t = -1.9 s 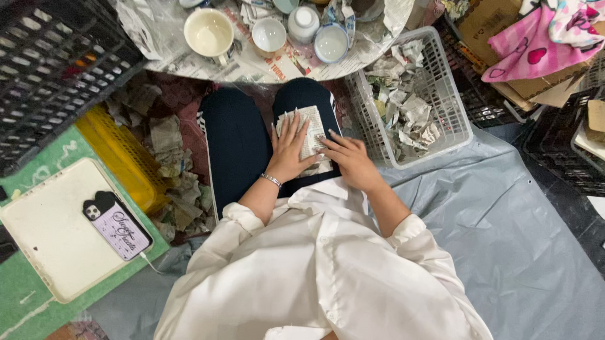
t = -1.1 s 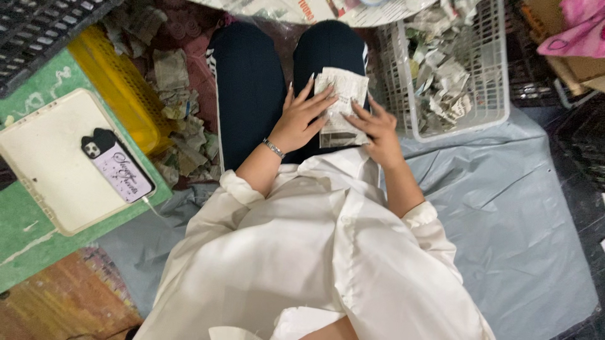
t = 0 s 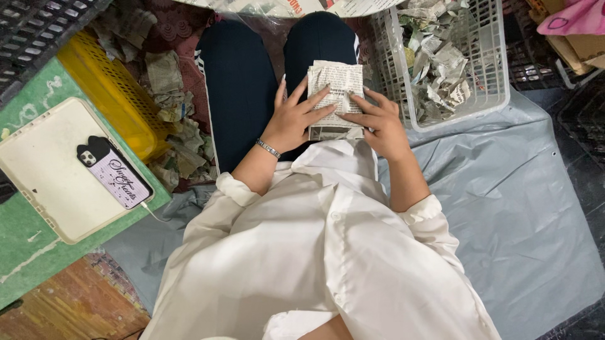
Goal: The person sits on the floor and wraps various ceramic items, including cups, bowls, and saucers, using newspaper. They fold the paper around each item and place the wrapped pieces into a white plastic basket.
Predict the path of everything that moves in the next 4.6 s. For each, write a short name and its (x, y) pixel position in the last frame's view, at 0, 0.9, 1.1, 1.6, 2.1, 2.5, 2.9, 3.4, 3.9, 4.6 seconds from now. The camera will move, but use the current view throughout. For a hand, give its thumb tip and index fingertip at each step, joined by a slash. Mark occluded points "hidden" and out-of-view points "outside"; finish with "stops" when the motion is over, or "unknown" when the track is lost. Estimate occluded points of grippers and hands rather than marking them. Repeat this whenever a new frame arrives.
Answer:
folded newspaper sheet: (335, 99) (340, 96) (335, 96) (341, 98) (342, 101) (342, 102) (344, 107) outside hidden hidden
left hand: (320, 132)/(337, 106) (319, 114)/(311, 108) (318, 111)/(310, 110) (326, 112)/(330, 86) (325, 116)/(326, 87) (325, 114)/(324, 82) (332, 114)/(315, 67) (324, 109)/(303, 69) (298, 39)/(303, 21) outside
right hand: (367, 131)/(345, 116) (358, 104)/(359, 107) (353, 98)/(361, 92) (359, 100)/(360, 77) (357, 104)/(364, 84) (361, 109)/(372, 101) (369, 114)/(376, 116) outside outside outside

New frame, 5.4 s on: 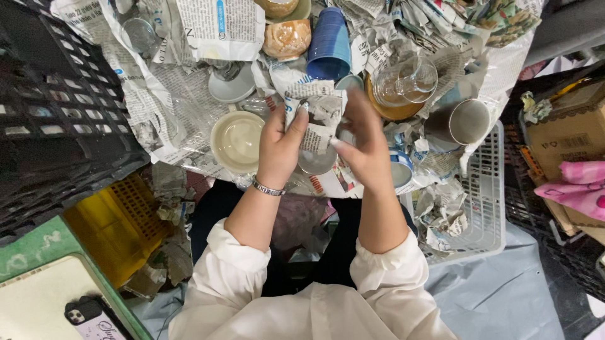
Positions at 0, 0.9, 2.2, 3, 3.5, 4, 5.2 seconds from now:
small crumpled newspaper scrap: (316, 111) outside hidden hidden hidden hidden hidden
left hand: (305, 113)/(309, 105) (289, 106)/(301, 97) (232, 111)/(239, 96) (244, 104)/(254, 94) (259, 96)/(270, 90) (253, 91)/(262, 76) (257, 128)/(273, 97)
right hand: (334, 139)/(354, 94) (459, 31)/outside outside outside unknown

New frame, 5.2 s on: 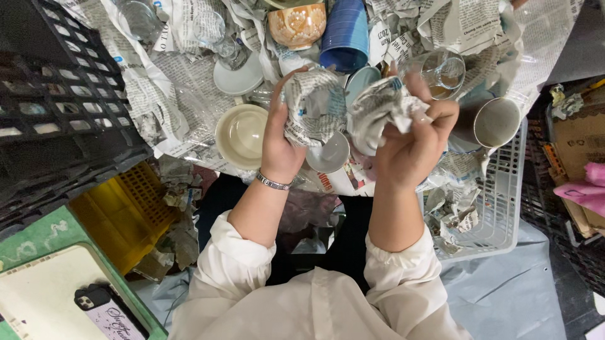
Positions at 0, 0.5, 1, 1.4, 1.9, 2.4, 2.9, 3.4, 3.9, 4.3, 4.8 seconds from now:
newspaper wad with blue-grey patch: (314, 106) (322, 111) (257, 138) (246, 137) (250, 132) stops
crumpled newspaper strip with blue lettering: (383, 111) (347, 169) (354, 157) (360, 146) (369, 130) (338, 103) (335, 101) (344, 104) (392, 98) (393, 104) (348, 110)
left hand: (281, 104)/(299, 70) (304, 121)/(309, 77) (356, 185)/(355, 163) (335, 163)/(335, 144) (342, 149)/(328, 96) (307, 108)/(311, 105) (307, 105)/(307, 81) (339, 133)/(316, 71) (335, 132)/(333, 87) (337, 123)/(340, 93) (324, 119)/(325, 99)
right hand: (412, 115)/(425, 112) (337, 123)/(350, 86) (287, 139)/(282, 111) (288, 143)/(278, 125) (372, 128)/(427, 80) (365, 109)/(366, 97) (367, 111)/(388, 65) (360, 103)/(391, 59) (430, 82)/(477, 53) (435, 80)/(463, 66) (387, 94)/(435, 51)

